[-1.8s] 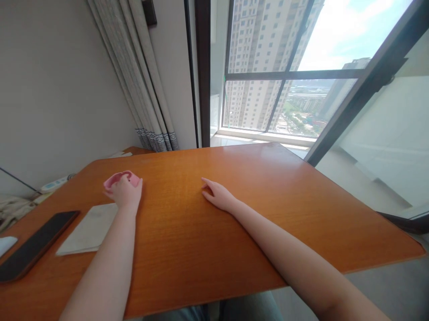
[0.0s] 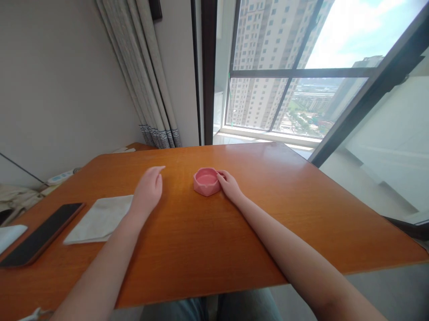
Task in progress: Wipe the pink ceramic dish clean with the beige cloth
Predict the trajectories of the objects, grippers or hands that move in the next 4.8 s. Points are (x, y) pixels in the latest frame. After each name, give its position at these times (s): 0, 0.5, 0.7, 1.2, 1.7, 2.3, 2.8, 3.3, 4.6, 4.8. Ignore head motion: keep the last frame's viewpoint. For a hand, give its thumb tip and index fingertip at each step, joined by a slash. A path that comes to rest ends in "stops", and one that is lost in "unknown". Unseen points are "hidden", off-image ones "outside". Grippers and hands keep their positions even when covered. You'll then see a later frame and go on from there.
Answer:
pink ceramic dish: (207, 181) (207, 181) (207, 181) (205, 180) (203, 179) (193, 172) (194, 172) (196, 171) stops
beige cloth: (102, 219) (110, 219) (124, 210) (211, 172) (213, 180) (204, 178) (202, 180) (205, 181) (207, 185) (206, 185)
left hand: (160, 177)/(165, 168) (102, 218)/(86, 224) (121, 202)/(111, 205) (203, 171)/(197, 168) (197, 181)/(197, 176) (188, 179)/(183, 164) (191, 180)/(187, 171) (194, 179)/(190, 173) (200, 181)/(189, 172) (201, 181)/(191, 175)
right hand: (217, 174)/(214, 173) (216, 174)/(213, 173) (219, 172)/(218, 168) (216, 168)/(211, 168) (207, 191)/(206, 185) (201, 187)/(199, 188) (200, 188)/(200, 191) (203, 187)/(200, 186) (205, 188)/(204, 187) (203, 188)/(203, 188)

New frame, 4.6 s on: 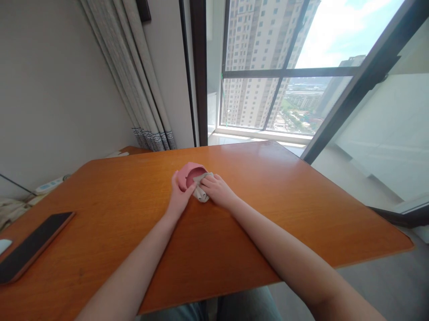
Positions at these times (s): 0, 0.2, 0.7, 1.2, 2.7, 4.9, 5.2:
pink ceramic dish: (192, 177) (193, 175) (194, 175) (192, 176) (193, 173) (184, 174) (195, 177)
left hand: (195, 183)/(184, 175) (196, 184)/(186, 178) (199, 184)/(191, 180) (195, 182)/(183, 176) (194, 183)/(183, 168) (183, 177)/(182, 175) (188, 177)/(189, 171)
right hand: (201, 190)/(200, 189) (199, 190)/(199, 190) (201, 190)/(200, 190) (200, 191)/(199, 191) (199, 188)/(196, 189) (194, 199)/(190, 178) (203, 192)/(197, 181)

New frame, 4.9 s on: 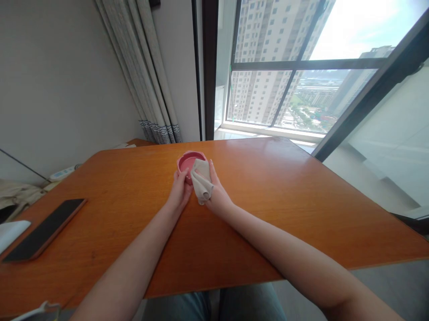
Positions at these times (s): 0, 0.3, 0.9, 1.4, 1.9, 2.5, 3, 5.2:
pink ceramic dish: (192, 166) (203, 170) (201, 169) (200, 176) (200, 172) (200, 168) (203, 172) (201, 173)
beige cloth: (201, 181) (217, 178) (214, 174) (213, 173) (209, 183) (206, 183) (208, 183) hidden
left hand: (191, 169)/(189, 168) (195, 169)/(196, 164) stops
right hand: (201, 191)/(198, 171) (210, 185)/(204, 174) (206, 176)/(215, 158) (208, 183)/(202, 171) (210, 184)/(203, 179) (207, 183)/(199, 182) (204, 187)/(199, 186) unknown

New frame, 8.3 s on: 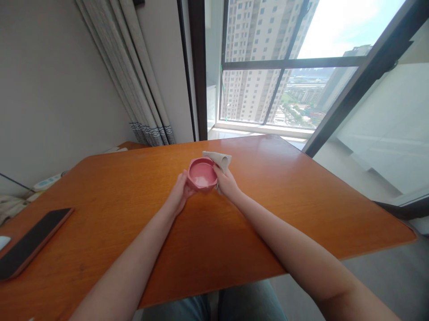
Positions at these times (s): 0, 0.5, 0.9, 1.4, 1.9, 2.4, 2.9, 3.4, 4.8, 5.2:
pink ceramic dish: (202, 175) (195, 173) (198, 180) (196, 179) (195, 174) (195, 175) (191, 175) (192, 175) (234, 158) (250, 160)
beige cloth: (220, 164) (214, 168) (215, 166) (214, 170) (215, 173) (212, 179) (208, 184) (207, 187) (208, 197) (208, 197)
left hand: (185, 168)/(196, 168) (188, 170)/(190, 166) (187, 171)/(193, 169) (189, 174)/(191, 170) (189, 174)/(186, 168) (189, 176)/(182, 169) (184, 175)/(183, 170) (182, 171)/(184, 168) (201, 187)/(201, 181) (196, 188)/(200, 184)
right hand: (211, 165)/(207, 160) (207, 165)/(203, 162) (206, 167)/(203, 165) (214, 163)/(205, 167) (209, 167)/(203, 167) (208, 168)/(202, 169) (207, 169)/(200, 170) (208, 169)/(201, 171) (243, 153)/(239, 151) (259, 155)/(258, 154)

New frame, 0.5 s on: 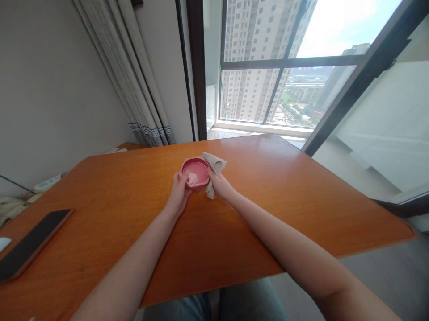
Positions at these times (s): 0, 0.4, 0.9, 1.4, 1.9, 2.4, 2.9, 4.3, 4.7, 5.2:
pink ceramic dish: (196, 173) (199, 181) (197, 179) (195, 174) (195, 175) (191, 175) (192, 175) (234, 158) (250, 160) (248, 161)
beige cloth: (214, 169) (215, 166) (214, 170) (215, 173) (212, 179) (209, 185) (208, 187) (208, 197) stops
left hand: (189, 171)/(190, 167) (187, 172)/(193, 169) (189, 174)/(191, 170) (190, 175)/(186, 168) (189, 177)/(182, 170) (184, 175)/(183, 170) (183, 171)/(184, 168) (201, 187)/(201, 181) (196, 188)/(200, 184) (199, 190)/(201, 185)
right hand: (208, 166)/(204, 163) (207, 167)/(203, 166) (215, 163)/(206, 167) (209, 168)/(203, 168) (208, 168)/(202, 169) (207, 169)/(201, 171) (208, 169)/(202, 171) (244, 153)/(240, 151) (260, 155)/(258, 154) (258, 157)/(256, 155)

